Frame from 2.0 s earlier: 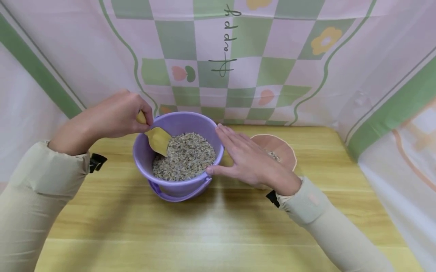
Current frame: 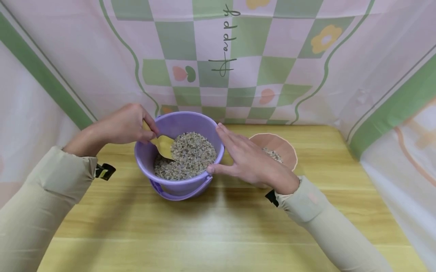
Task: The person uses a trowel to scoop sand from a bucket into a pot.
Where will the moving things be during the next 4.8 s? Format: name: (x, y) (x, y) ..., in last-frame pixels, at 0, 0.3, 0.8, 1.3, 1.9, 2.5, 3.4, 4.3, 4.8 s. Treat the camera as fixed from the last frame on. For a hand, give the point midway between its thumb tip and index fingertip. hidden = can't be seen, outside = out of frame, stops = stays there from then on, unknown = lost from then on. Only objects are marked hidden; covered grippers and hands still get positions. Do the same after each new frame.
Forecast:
yellow plastic trowel: (158, 141) (162, 145) (163, 145) (164, 145) (165, 146) (168, 145) (170, 146) (173, 144) (174, 144)
left hand: (165, 137) (169, 141) (172, 141) (172, 140) (172, 139) (174, 139) stops

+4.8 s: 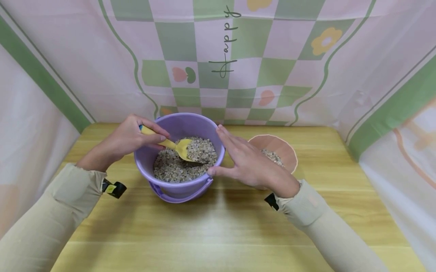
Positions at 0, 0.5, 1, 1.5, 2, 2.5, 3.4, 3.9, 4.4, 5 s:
yellow plastic trowel: (174, 146) (175, 145) (176, 145) (174, 144) (173, 143) (171, 141) (171, 134) (176, 133) (183, 131) (191, 128)
left hand: (176, 139) (176, 137) (174, 137) (171, 136) (170, 136) (167, 134) (164, 127) (168, 125) (176, 122) (184, 117)

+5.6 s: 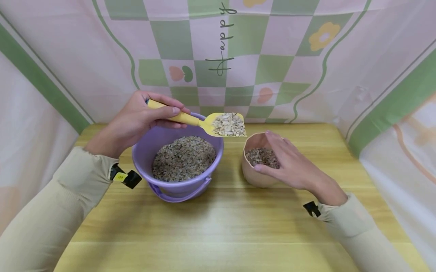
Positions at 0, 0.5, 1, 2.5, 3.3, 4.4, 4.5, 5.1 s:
yellow plastic trowel: (200, 123) (204, 120) (212, 121) (232, 126) (238, 128) (245, 130) stops
left hand: (192, 110) (199, 107) (207, 107) (230, 111) (240, 115) (248, 118) (249, 118) (253, 120)

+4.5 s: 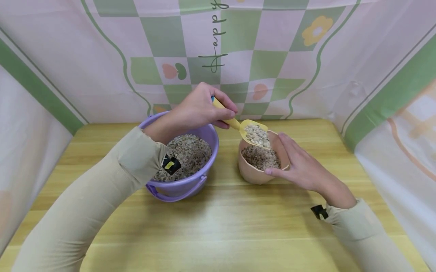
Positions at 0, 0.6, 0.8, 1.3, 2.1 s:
yellow plastic trowel: (240, 127) (242, 128) (243, 128) (243, 126) (232, 120)
left hand: (244, 115) (249, 117) (250, 119) (250, 117) (232, 107)

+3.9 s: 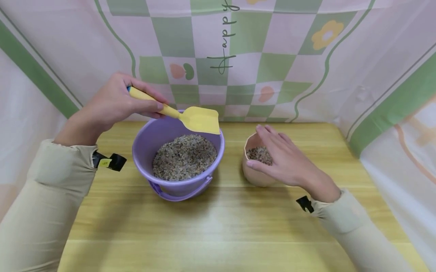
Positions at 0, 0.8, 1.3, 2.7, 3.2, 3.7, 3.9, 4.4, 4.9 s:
yellow plastic trowel: (179, 115) (160, 125) (156, 130) (157, 135) (156, 137) (160, 139) (161, 139) (161, 142) (162, 143)
left hand: (175, 105) (160, 114) (156, 120) (163, 128) (160, 131) (163, 135) (163, 134) (164, 138) (165, 138)
right hand: (261, 143) (241, 146) (232, 147) unknown

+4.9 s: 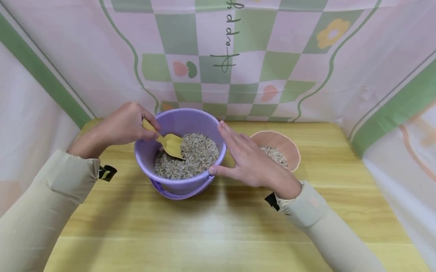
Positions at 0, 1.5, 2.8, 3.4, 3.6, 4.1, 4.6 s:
yellow plastic trowel: (165, 141) (172, 142) (173, 144) (176, 145) stops
left hand: (168, 136) (174, 137) stops

